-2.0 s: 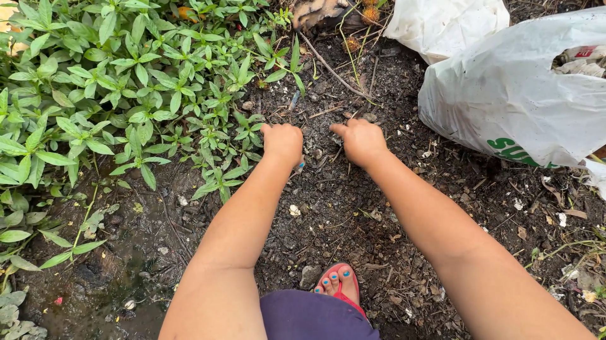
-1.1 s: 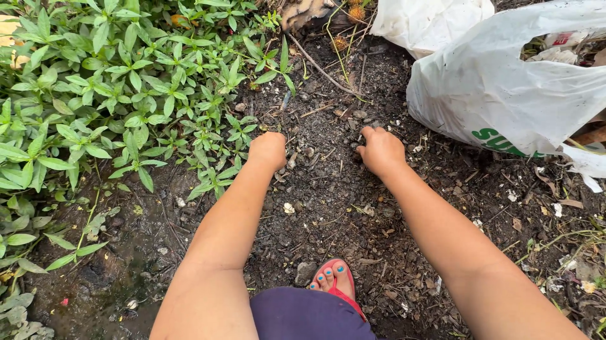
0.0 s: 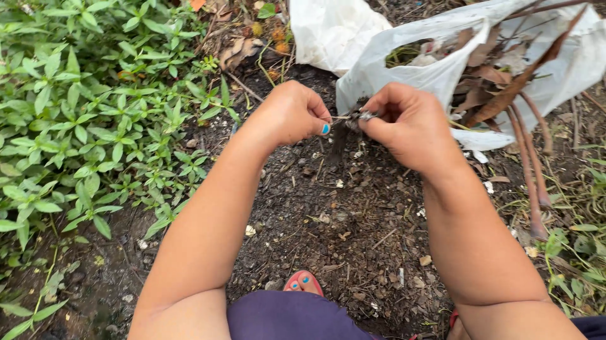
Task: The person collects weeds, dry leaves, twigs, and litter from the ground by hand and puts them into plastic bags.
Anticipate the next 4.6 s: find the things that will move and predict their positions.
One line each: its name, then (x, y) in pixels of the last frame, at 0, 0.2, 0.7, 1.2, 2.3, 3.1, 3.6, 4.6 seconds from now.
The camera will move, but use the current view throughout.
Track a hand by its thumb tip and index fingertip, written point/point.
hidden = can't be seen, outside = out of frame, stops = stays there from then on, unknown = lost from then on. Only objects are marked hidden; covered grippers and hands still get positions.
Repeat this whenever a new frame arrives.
small crumpled white plastic bag: (333, 33) (333, 33) (333, 33) (333, 33) (333, 33) (333, 33) (351, 37) (284, 86)
clump of muddy debris and twigs: (354, 119) (438, 71) outside hidden hidden hidden hidden hidden
left hand: (323, 130)/(324, 124) (366, 112)/(369, 104) (553, 3)/outside (478, 6)/(459, 18) (278, 131)/(283, 122) (278, 120)/(279, 117) (333, 71)/(329, 68) (273, 131)/(276, 127)
right hand: (363, 123)/(368, 116) (456, 87)/(466, 79) outside (469, 66)/(469, 51) (318, 157)/(317, 151) (309, 143)/(308, 139) (338, 163)/(337, 158) (295, 117)/(294, 127)

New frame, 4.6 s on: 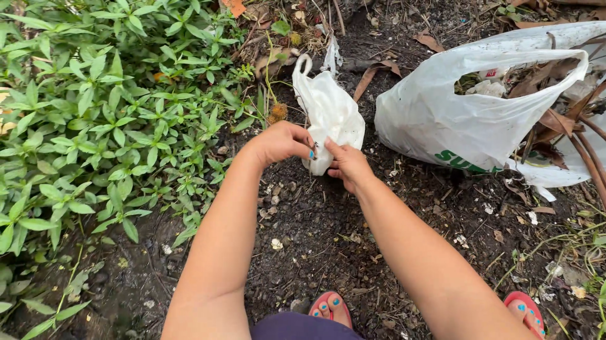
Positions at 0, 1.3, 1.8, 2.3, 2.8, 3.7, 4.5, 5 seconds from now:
small crumpled white plastic bag: (329, 115) (407, 122) outside outside outside outside (555, 259) (539, 182)
twiggy bunch of rambutan peels: (277, 111) hidden (440, 205) (446, 186) (408, 198) (371, 155) (353, 113) (346, 143)
left hand: (308, 156)/(310, 150) (354, 131)/(372, 117) (491, 137)/(546, 113) (423, 107)/(477, 47) (414, 147)/(415, 128) (383, 97)/(366, 92) (321, 73)/(310, 82) (334, 112)/(318, 104)
right hand: (328, 139)/(325, 148) (375, 142)/(402, 93) (493, 142)/(510, 94) outside outside outside (420, 216)/(433, 192) (472, 179)/(479, 154)

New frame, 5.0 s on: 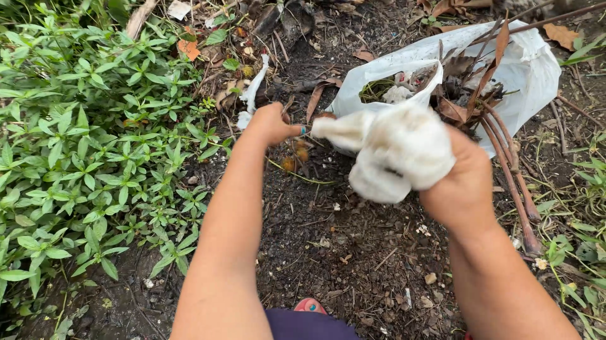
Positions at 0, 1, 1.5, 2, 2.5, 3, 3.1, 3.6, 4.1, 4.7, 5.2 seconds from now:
small crumpled white plastic bag: (398, 146) (340, 120) (388, 115) (384, 111) (413, 87) (424, 93) (422, 98) (391, 126) (376, 118) (376, 100) (388, 95)
twiggy bunch of rambutan peels: (301, 149) (312, 171) (331, 160) (335, 169) (344, 155) (335, 146) (333, 146) (318, 123) (295, 103) (327, 95) (331, 97)
torn white plastic strip: (252, 93) (252, 93) (303, 171) (308, 186) (289, 173) (322, 200) (325, 207) (325, 193) (315, 103) (319, 138) (322, 166)
left hand: (294, 125)/(280, 120) (327, 131)/(329, 130) (337, 173)/(341, 105) (343, 157)/(339, 110) (317, 154)/(314, 96) (330, 170)/(346, 129) (327, 160)/(351, 134) (293, 116)/(348, 121) (319, 112)/(326, 108) (329, 105)/(324, 74) (350, 139)/(345, 104)
right hand: (393, 160)/(396, 139) (308, 154)/(316, 137) (341, 143)/(345, 123) (336, 145)/(339, 112) (357, 119)/(360, 73) (367, 108)/(374, 90) (362, 110)/(370, 97) (337, 125)/(345, 114) (325, 140)/(332, 125) (328, 134)/(342, 74) (338, 133)/(339, 102)

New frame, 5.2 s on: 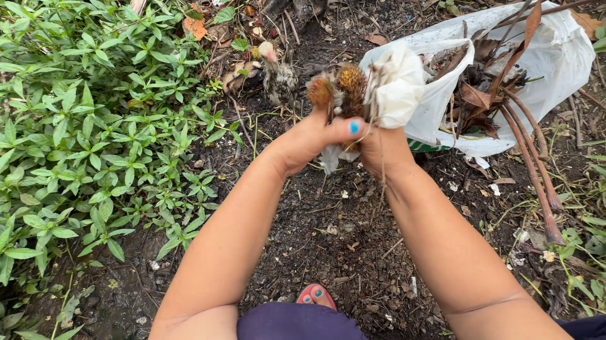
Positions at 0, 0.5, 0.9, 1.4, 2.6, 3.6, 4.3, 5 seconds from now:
large white plastic bag with green lettering: (478, 80) (478, 80) (478, 80) (478, 80) (475, 72) (452, 71) (454, 75) (454, 82)
small crumpled white plastic bag: (396, 87) (373, 113) (374, 117) (404, 118) (447, 63) hidden hidden hidden
twiggy bunch of rambutan peels: (338, 89) (337, 134) (344, 120) (373, 121) hidden hidden hidden hidden
left hand: (357, 131)/(351, 96) (319, 140)/(322, 133) (341, 120)/(335, 103) (359, 100)/(341, 78) (406, 97)/(409, 89) (395, 104)/(414, 59) (397, 130)/(425, 85) (397, 109)/(408, 56)
right hand: (345, 125)/(346, 94) (341, 164)/(330, 128) (332, 160)/(337, 124) (361, 150)/(374, 120) (410, 95)/(424, 77) (377, 107)/(382, 70) (373, 112)/(375, 96) (407, 100)/(417, 75)

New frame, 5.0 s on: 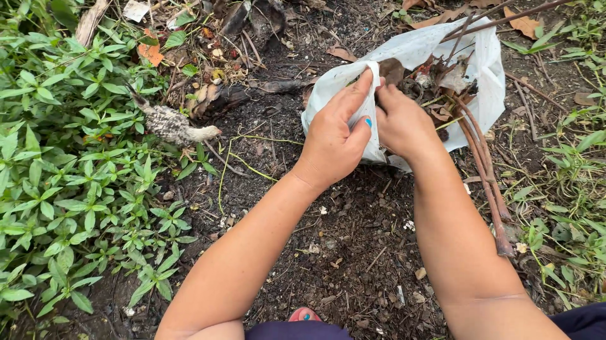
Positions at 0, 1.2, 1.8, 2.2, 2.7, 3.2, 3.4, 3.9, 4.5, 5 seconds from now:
large white plastic bag with green lettering: (412, 90) (395, 100) (395, 100) (395, 100) (395, 100) (395, 100) (395, 100) (397, 91) (393, 88) (400, 89)
thin green vine stem: (232, 148) (248, 165) (250, 188) (226, 180) (251, 162) (279, 182) (310, 165) (454, 122) (422, 89) (406, 73)
left hand: (363, 121)/(369, 70) (230, 158)/(224, 154) (230, 173)/(229, 172) (199, 163)/(200, 159) (239, 144)/(237, 139) (248, 128)/(248, 121) (267, 134)/(269, 127) (368, 158)/(380, 130) (365, 132)/(365, 103) (324, 136)/(314, 102)
right hand: (371, 109)/(377, 84) (319, 184)/(307, 174) (285, 189)/(266, 174) (272, 183)/(276, 175) (259, 161)/(237, 157) (283, 183)/(278, 187) (312, 144)/(309, 153) (497, 78)/(479, 93) (364, 71)/(363, 76) (347, 87)/(346, 72)

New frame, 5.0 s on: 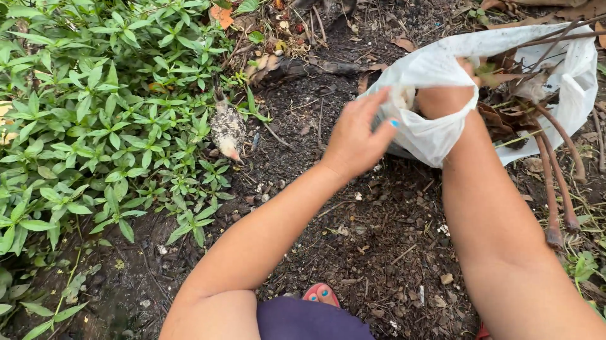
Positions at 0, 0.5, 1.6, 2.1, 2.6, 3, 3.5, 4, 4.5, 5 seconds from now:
large white plastic bag with green lettering: (478, 93) (412, 121) stops
thin green vine stem: (492, 76) (434, 115) stops
curved gray twig: (278, 138) (278, 138) (278, 138) (246, 116) (305, 149) (352, 175) (274, 221) (277, 231) (295, 221) (293, 198)
thin dark twig: hidden hidden hidden hidden (268, 145) (268, 145) (274, 154) (284, 157) (300, 168) (291, 152)
left hand: (392, 126)/(389, 91) (288, 139)/(285, 116) (273, 167)/(285, 151) (269, 145)/(274, 138) (328, 154)/(331, 147) (231, 157)/(229, 150) (232, 165)/(231, 159) (254, 217)/(254, 210) (250, 230)/(247, 224) (251, 219)/(250, 216)
right hand: (419, 83)/(421, 67) (493, 65)/(497, 38) (327, 211)/(321, 201) (308, 184)/(306, 166) (309, 163)/(309, 155) (324, 182)/(321, 184) (287, 209)/(283, 204) (299, 207)/(293, 201) (319, 204)/(318, 200) (320, 177)/(311, 170)

